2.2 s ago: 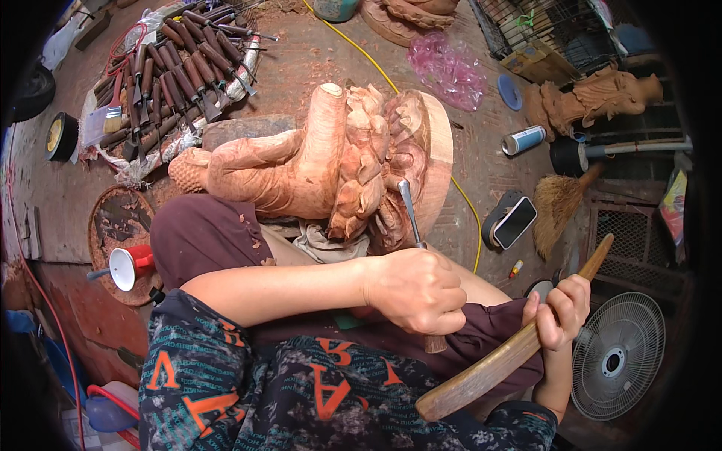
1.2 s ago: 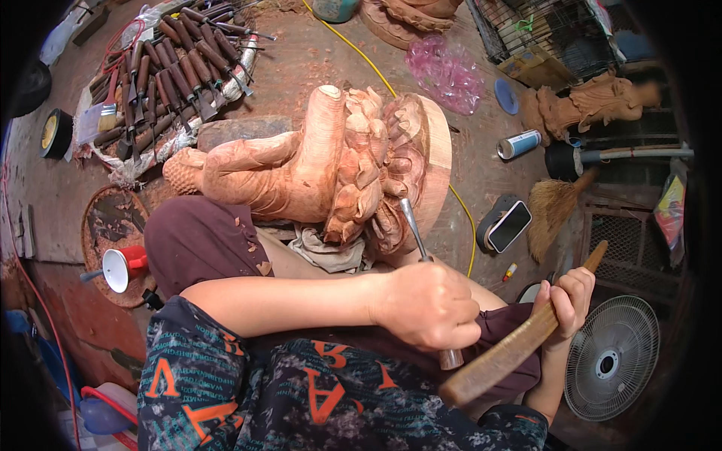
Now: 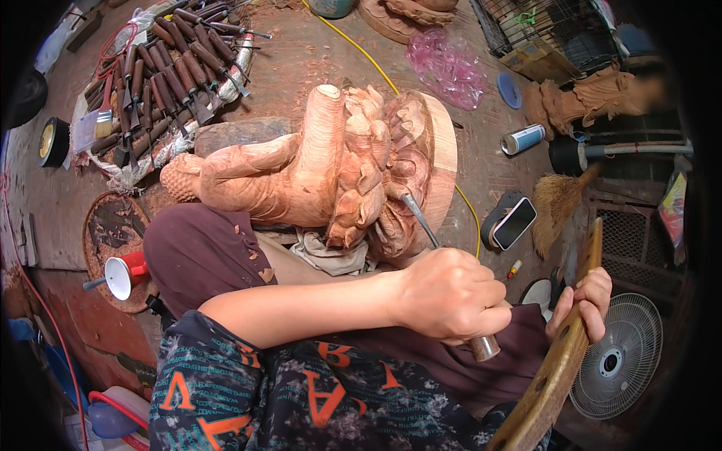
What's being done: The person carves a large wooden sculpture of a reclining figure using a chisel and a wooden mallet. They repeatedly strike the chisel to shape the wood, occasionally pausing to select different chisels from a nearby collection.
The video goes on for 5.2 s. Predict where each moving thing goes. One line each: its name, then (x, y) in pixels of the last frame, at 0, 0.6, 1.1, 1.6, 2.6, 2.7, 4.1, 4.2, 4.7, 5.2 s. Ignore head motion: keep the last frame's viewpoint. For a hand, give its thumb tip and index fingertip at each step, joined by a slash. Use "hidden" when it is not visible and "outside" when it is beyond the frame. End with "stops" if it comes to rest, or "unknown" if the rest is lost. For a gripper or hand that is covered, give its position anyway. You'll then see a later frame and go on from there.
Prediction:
flat wooden mallet with holes: (564, 355) (585, 341) (567, 331) (568, 310) (609, 282) (609, 282) (601, 270) (607, 291) (585, 279) (578, 241)
wood-handled gouge with a shiny shank: (451, 271) (460, 266) (467, 261) (466, 241) (493, 218) (494, 217) (483, 214) (480, 220) (466, 227) (455, 288)
left hand: (483, 327)/(481, 311) (510, 315)/(498, 307) (525, 300)/(496, 295) (541, 276)/(511, 269) (538, 254)/(568, 223) (538, 250)/(567, 219) (530, 243)/(552, 208) (528, 253)/(551, 216) (511, 264)/(537, 232) (504, 324)/(516, 287)
right hand: (564, 282)/(579, 298) (566, 276)/(588, 276) (564, 271)/(583, 274) (569, 271)/(581, 265) (566, 275)/(587, 258) (567, 274)/(588, 257) (564, 268)/(580, 253) (572, 268)/(589, 255) (553, 274)/(572, 253) (521, 275)/(537, 248)

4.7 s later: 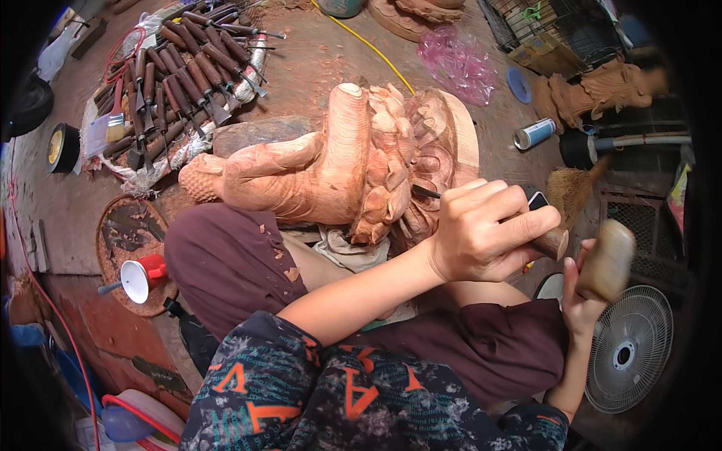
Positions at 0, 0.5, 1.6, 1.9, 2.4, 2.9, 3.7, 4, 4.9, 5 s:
flat wooden mallet with holes: (601, 268) (594, 231) (509, 218) (498, 204) (490, 199) (523, 189) (632, 266) (636, 262) (598, 231) (642, 249)
wood-handled gouge with a shiny shank: (491, 219) (480, 280) (209, 44) hidden hidden hidden hidden hidden hidden hidden
wood-handled chisel with a dark blade: hidden hidden hidden hidden hidden (175, 90) (507, 208) (503, 208) (495, 198) (497, 195)
left hand: (533, 254)/(557, 222) (528, 313)/(538, 277) (210, 10)/(193, 1) (194, 81)/(189, 61) (186, 111)/(174, 101) (176, 78)/(177, 76) (547, 234)/(575, 202) (545, 229)/(571, 197) (547, 211)/(559, 180) (548, 207)/(559, 174)
right hand: (570, 265)/(588, 243) (540, 267)/(555, 239) (495, 276)/(502, 235) (483, 268)/(491, 227) (477, 264)/(484, 225) (499, 251)/(509, 209) (580, 280)/(615, 234) (578, 272)/(617, 225) (592, 254)/(622, 214) (593, 257)/(623, 216)

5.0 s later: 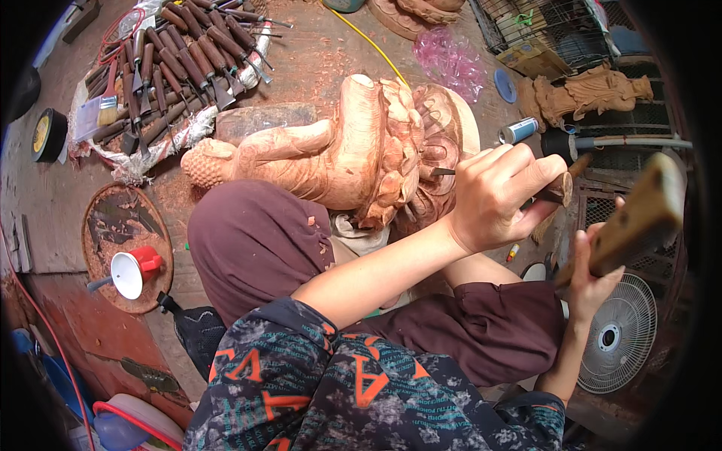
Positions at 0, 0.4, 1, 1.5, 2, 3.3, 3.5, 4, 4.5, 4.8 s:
carved wooden Buddha sculpture on a lotus base: (350, 156) (350, 156) (350, 156) (350, 156) (350, 156) (350, 156) (350, 156) (350, 156) (332, 154) (340, 150)
flat wooden mallet with holes: (624, 231) (629, 222) (596, 205) (585, 194) (573, 192) (615, 231) (616, 234) (556, 209) (469, 123) (478, 130)
wood-handled chisel with a dark blade: (502, 182) (497, 172) (493, 168) (488, 159) (484, 156) (508, 196) (503, 195) (494, 193) (163, 129) (162, 141)
left hand: (545, 193)/(556, 165) (542, 180)/(554, 151) (542, 168)/(550, 136) (538, 160)/(540, 133) (534, 152)/(532, 129) (546, 210)/(563, 190) (543, 206)/(557, 189) (537, 208)/(544, 189) (199, 129)/(169, 136) (204, 129)/(194, 147)
right hand: (580, 239)/(606, 203) (585, 228)/(619, 196) (582, 227)/(607, 192) (576, 222)/(599, 186) (575, 221)/(596, 186) (572, 236)/(601, 204) (571, 236)/(595, 208) (561, 223)/(580, 195) (451, 140)/(475, 106) (460, 150)/(474, 116)

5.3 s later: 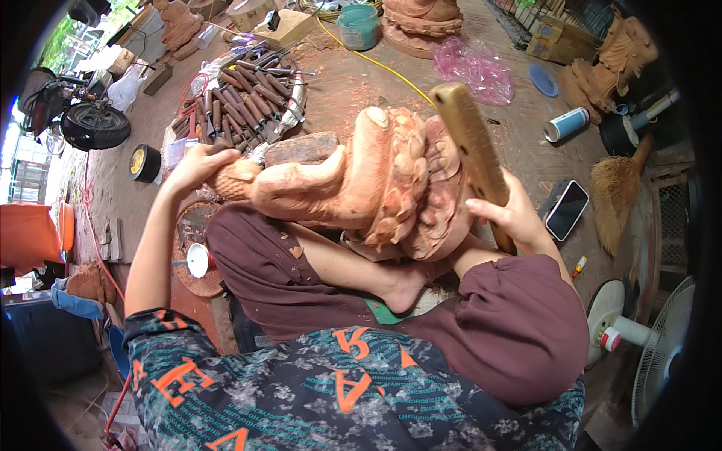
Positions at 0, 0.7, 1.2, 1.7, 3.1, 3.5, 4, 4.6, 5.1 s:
carved wooden Buddha sculpture on a lotus base: (359, 183) (349, 178) (351, 179) (339, 179) stops
flat wooden mallet with holes: (479, 163) (463, 150) (474, 149) (449, 129) (591, 119) (593, 120) (591, 115) (556, 115) (549, 110)
wood-handled chisel with a dark blade: (208, 156) (209, 157) (211, 193) (220, 163) (452, 113) (446, 111) (434, 107) (384, 70) (395, 100)
left hand: (236, 153)/(232, 163) (233, 157)/(218, 176) (231, 204)/(229, 186) (234, 167)/(223, 153) (500, 83)/(482, 58) (495, 84)/(478, 58) (483, 79)/(461, 51) (432, 66)/(412, 52) (400, 118)/(403, 112)
right hand: (467, 207)/(465, 164) (443, 177)/(448, 138) (452, 166)/(448, 156) (432, 131)/(435, 144) (558, 155)/(566, 113) (567, 157)/(578, 113) (563, 153)/(573, 105) (523, 152)/(543, 107) (510, 153)/(530, 123)

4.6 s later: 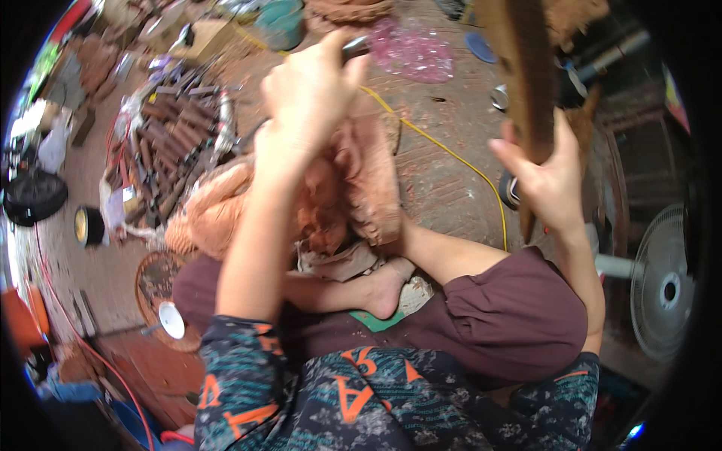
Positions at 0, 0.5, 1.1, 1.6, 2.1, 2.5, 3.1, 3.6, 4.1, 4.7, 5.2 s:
flat wooden mallet with holes: (530, 101) (521, 96) (500, 104) (489, 84) (507, 82) (435, 77) (483, 84) (444, 76) (432, 105) (437, 141) (427, 126)
wood-handled chisel with a dark blade: (322, 73) (330, 97) (323, 83) (302, 43) (323, 74) (326, 87) (313, 83) (289, 109) (269, 139) hidden hidden
left hand: (377, 60)/(351, 47) (339, 116)/(341, 108) (311, 114)/(310, 113) (364, 11)/(350, 15) (371, 54)/(356, 53) (379, 59)/(360, 58) (357, 64)/(335, 64) (323, 85)/(304, 86) (290, 116)/(275, 107) (295, 131)/(277, 117) (294, 121)/(287, 125)
right hand: (499, 145)/(515, 93) (486, 150)/(503, 113) (463, 163)/(476, 118) (473, 150)/(477, 75) (463, 128)/(487, 45) (497, 125)/(483, 33) (491, 118)/(487, 33) (483, 127)/(480, 29) (500, 156)/(469, 65) (483, 134)/(457, 77) (494, 137)/(453, 80)

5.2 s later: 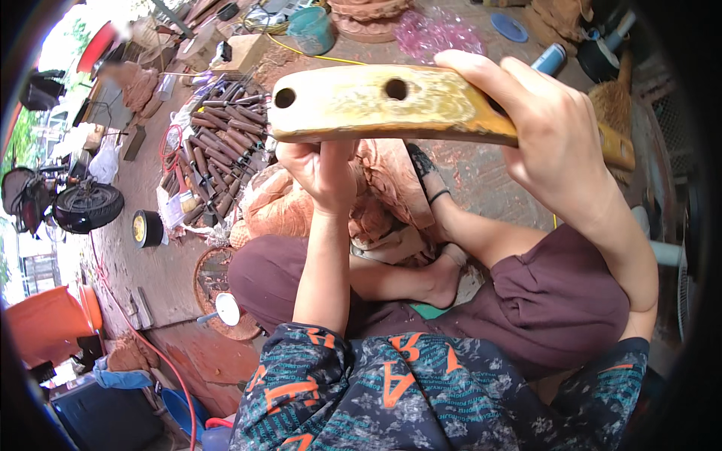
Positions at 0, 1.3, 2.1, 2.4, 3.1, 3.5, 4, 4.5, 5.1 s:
flat wooden mallet with holes: (446, 107) (572, 48) (567, 36) (585, 45) (435, 49) outside outside outside (490, 4)
wood-handled chisel with a dark blade: hidden (387, 112) (375, 106) (359, 116) (293, 97) (308, 77) (353, 71) (390, 62) (384, 60)
left hand: (323, 115)/(320, 120) (439, 87)/(377, 40) (409, 71)/(360, 42) (389, 79)/(338, 59) (314, 82)/(310, 61) (327, 43)/(333, 52) (383, 43)/(375, 47) (422, 37)/(411, 37) (418, 42)/(404, 33)
right hand: (513, 111)/(459, 60) (527, 85)/(530, 1) (545, 92)/(534, 30) (553, 101)/(540, 35) (497, 74)/(439, 19) (423, 48)/(403, 7) (464, 26)/outside (483, 39)/outside (494, 48)/(477, 3)

